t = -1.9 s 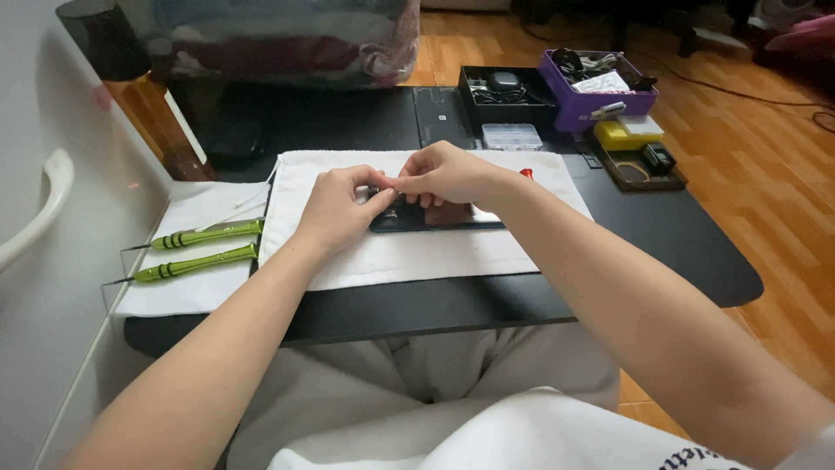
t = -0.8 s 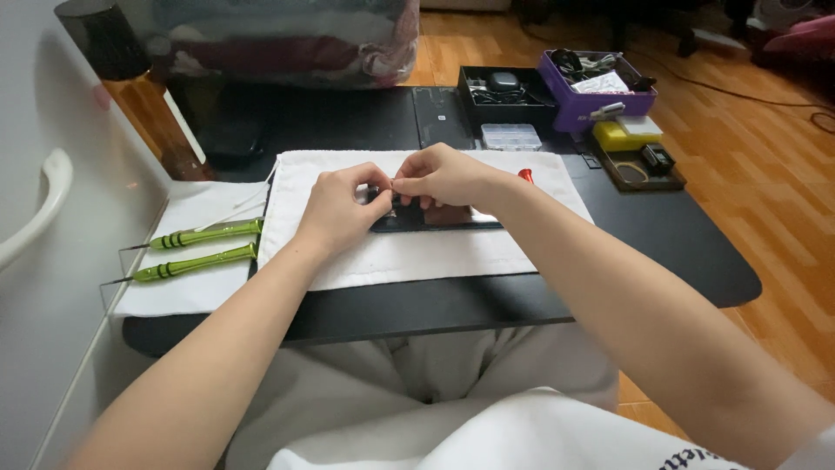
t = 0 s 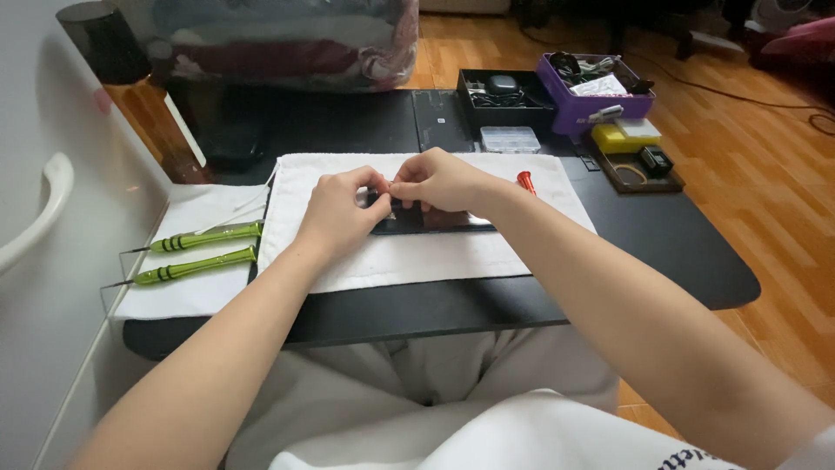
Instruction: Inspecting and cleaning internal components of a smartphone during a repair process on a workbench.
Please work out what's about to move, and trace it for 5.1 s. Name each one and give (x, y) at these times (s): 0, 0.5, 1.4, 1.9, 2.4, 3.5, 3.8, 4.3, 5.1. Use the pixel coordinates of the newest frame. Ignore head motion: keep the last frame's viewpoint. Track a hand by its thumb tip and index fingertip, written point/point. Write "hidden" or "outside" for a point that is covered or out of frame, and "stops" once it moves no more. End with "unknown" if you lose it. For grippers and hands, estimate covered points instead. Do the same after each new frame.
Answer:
red precision screwdriver: (528, 185) (528, 185) (528, 185) (528, 185) (528, 185) (538, 209) (520, 129) (434, 142) (440, 142)
right hand: (389, 192)/(392, 198) (396, 194)/(393, 196) (394, 193)/(387, 192) (394, 199)/(387, 199) (395, 194)/(388, 192) (521, 203)/(534, 204) (512, 112)/(512, 124) (408, 148)/(418, 144) (410, 145)/(416, 145)

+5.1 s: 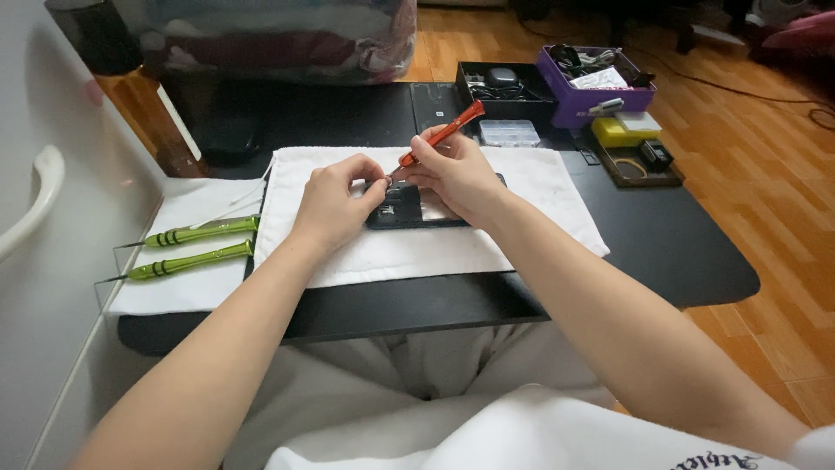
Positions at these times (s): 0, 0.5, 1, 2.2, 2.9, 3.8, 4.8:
right hand: (408, 139)/(414, 139) (410, 138)/(414, 138) (404, 144)/(410, 147) (406, 145)/(403, 155) (404, 141)/(407, 155) (405, 141)/(404, 157) (406, 153)/(400, 154)

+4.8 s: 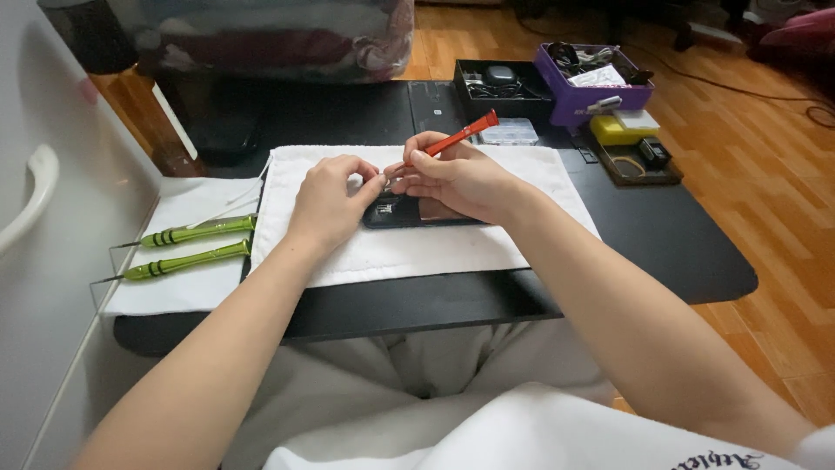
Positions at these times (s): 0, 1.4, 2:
left hand: (383, 177)/(376, 184) (344, 179)/(360, 172) (337, 184)/(365, 179)
right hand: (404, 151)/(397, 153) (428, 151)/(420, 152) (427, 156)/(419, 158)

